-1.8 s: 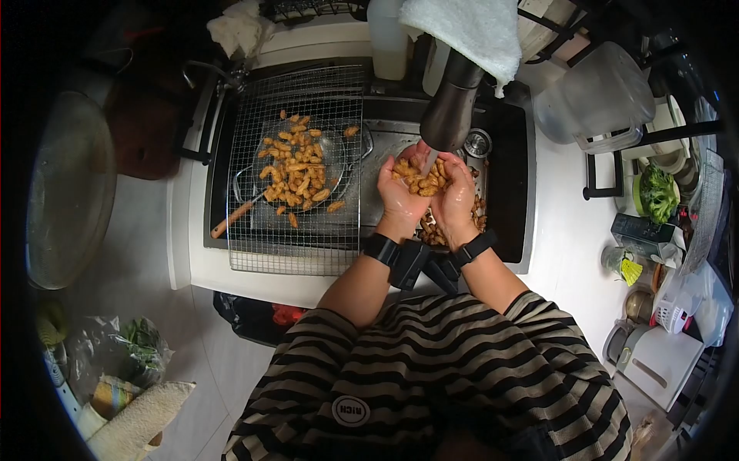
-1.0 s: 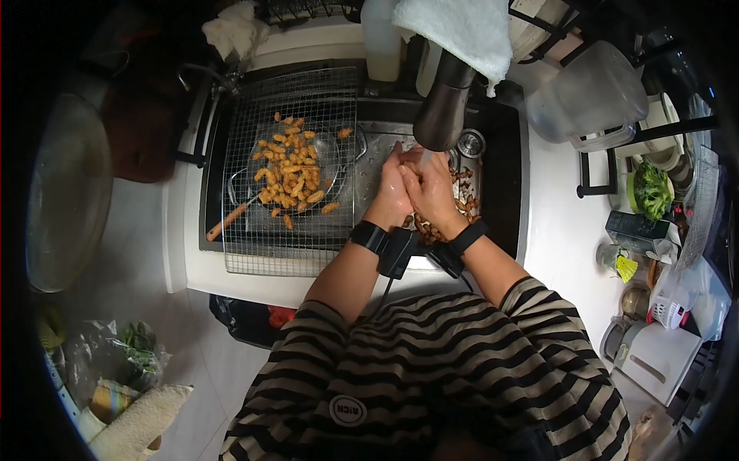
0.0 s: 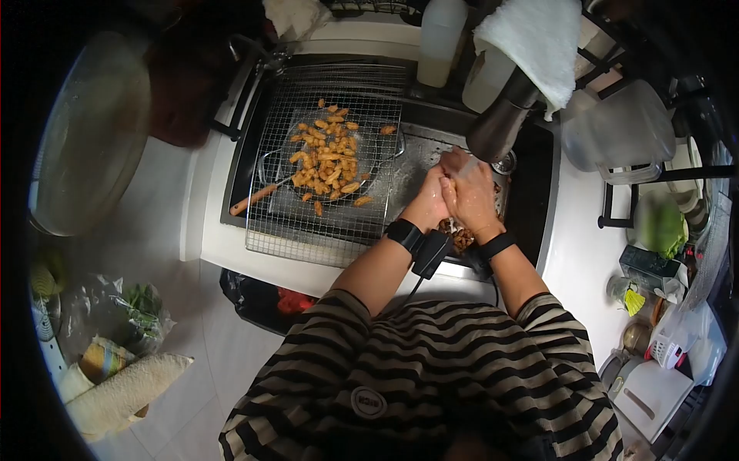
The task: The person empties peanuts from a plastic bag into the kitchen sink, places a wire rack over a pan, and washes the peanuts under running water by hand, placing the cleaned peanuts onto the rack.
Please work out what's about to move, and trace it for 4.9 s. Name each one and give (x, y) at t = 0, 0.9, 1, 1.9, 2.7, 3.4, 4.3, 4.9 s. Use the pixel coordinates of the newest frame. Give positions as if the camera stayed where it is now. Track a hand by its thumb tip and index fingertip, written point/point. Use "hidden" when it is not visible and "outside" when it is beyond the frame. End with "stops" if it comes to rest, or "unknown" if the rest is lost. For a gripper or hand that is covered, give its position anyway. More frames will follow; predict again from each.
handful of peanuts in shells: (450, 182) (462, 185) (460, 189) (440, 212) (327, 125) hidden hidden hidden
left hand: (450, 156)/(471, 162) (442, 162)/(460, 156) (440, 167)/(460, 159) (423, 196)/(444, 188) (303, 105)/(320, 98) (313, 123)/(303, 111) (423, 198)/(426, 194) (396, 197)/(402, 192)
right hand: (443, 180)/(446, 160) (493, 171)/(478, 160) (495, 175)/(477, 162) (460, 205)/(462, 190) (467, 203)/(458, 194) (476, 193)/(472, 193) (448, 232)/(463, 218) (441, 245)/(436, 236)

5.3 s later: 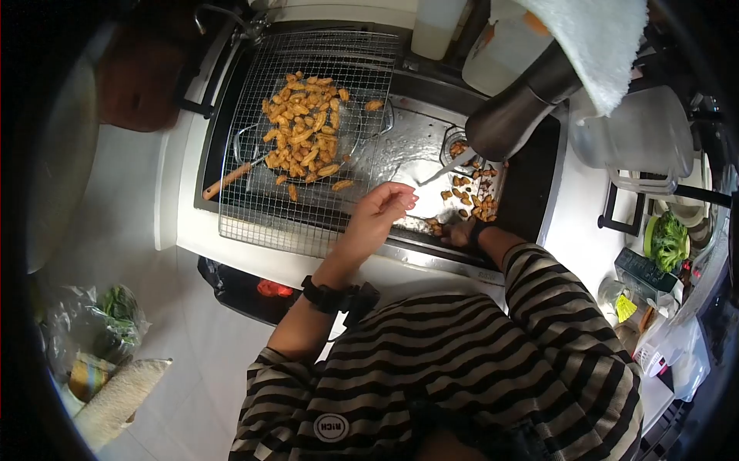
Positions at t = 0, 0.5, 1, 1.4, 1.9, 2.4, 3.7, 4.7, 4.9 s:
handful of peanuts in shells: (438, 228) (435, 190) hidden hidden hidden (434, 183) (427, 199) (425, 187) (423, 193)
left hand: (406, 197)/(414, 192) (422, 166)/(437, 179) (418, 142)/(438, 139) (426, 146)/(443, 143) (429, 147)/(446, 149) (437, 157)/(441, 166) (422, 171)/(435, 181) (423, 156)/(435, 168) (420, 166)/(431, 176)
right hand: (445, 241)/(448, 232) (432, 196)/(432, 192) (429, 174)/(429, 158) (432, 171)/(436, 151) (433, 164)/(441, 137) (478, 158)/(477, 154) (454, 154)/(453, 149) (472, 149)/(469, 143) (465, 156)/(462, 149)

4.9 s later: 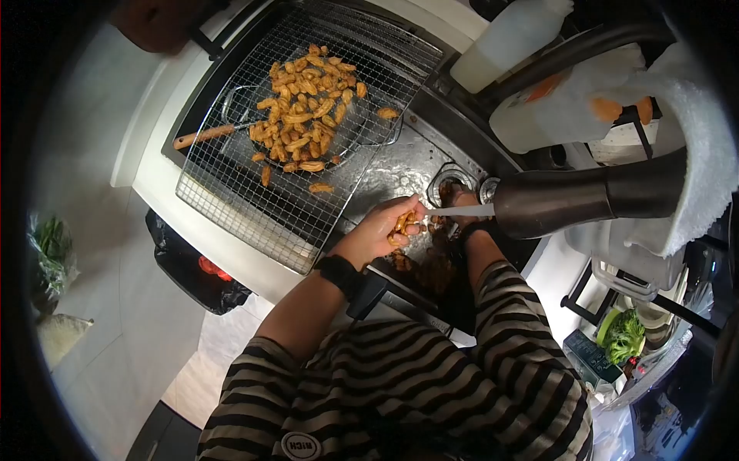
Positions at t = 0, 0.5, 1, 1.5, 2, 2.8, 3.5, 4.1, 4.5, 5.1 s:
handful of peanuts in shells: (404, 225) (401, 225) (400, 221) (401, 224) (408, 227) (405, 215) (403, 209) stops
left hand: (412, 196)/(420, 211) (409, 196)/(415, 210) (408, 195)/(412, 206) (408, 194)/(415, 206) (415, 197)/(425, 210) (407, 191)/(420, 194) (405, 189)/(414, 184) stops
right hand: (452, 195)/(452, 187) (445, 192)/(444, 185) (449, 192)/(448, 190) (443, 203)/(433, 196) (419, 228)/(424, 203) (470, 216)/(471, 208) (443, 190)/(450, 181) (443, 186)/(446, 181) (442, 190)/(445, 182) (463, 189)/(460, 190)

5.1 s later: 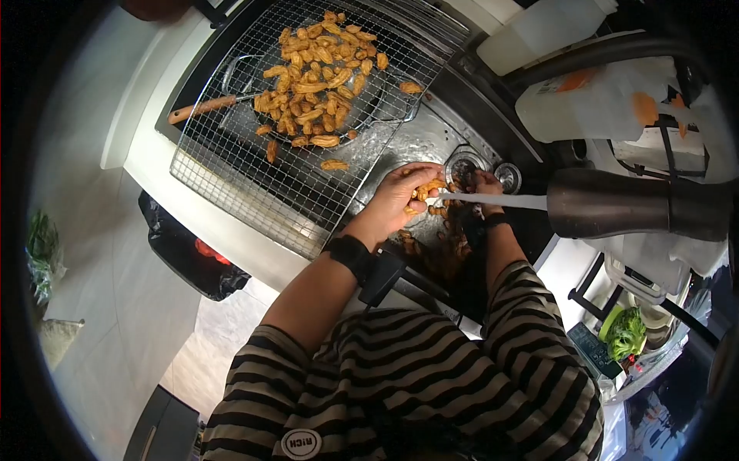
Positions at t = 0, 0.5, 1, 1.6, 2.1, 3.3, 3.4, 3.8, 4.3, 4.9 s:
right hand: (476, 173)/(473, 174) (457, 178)/(454, 168) (455, 185)/(455, 179) (445, 183)/(435, 172) (465, 178)/(471, 178) (455, 180)/(462, 184) (455, 174)/(461, 177) (427, 190)/(424, 196) (457, 171)/(465, 167) (475, 175)/(481, 178)

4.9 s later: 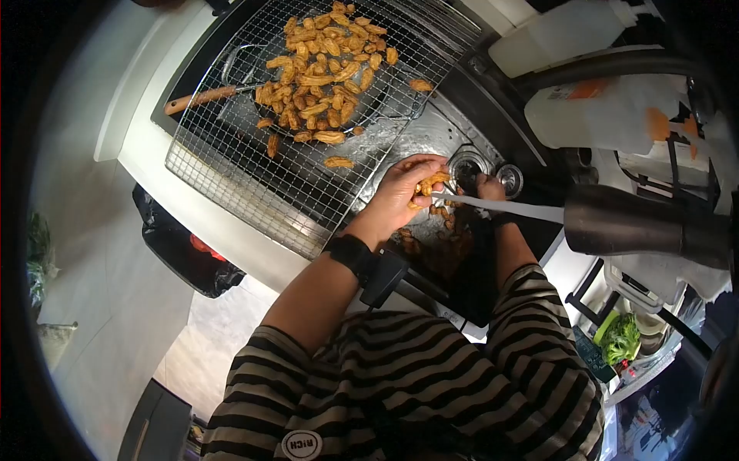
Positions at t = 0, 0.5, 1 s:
handful of peanuts in shells: (428, 186) (427, 189) (448, 210)
left hand: (433, 163)/(441, 160) (433, 166)/(440, 162) (451, 175)/(466, 181)
right hand: (477, 176)/(483, 179) (462, 180)/(468, 181) (484, 186)/(480, 179)

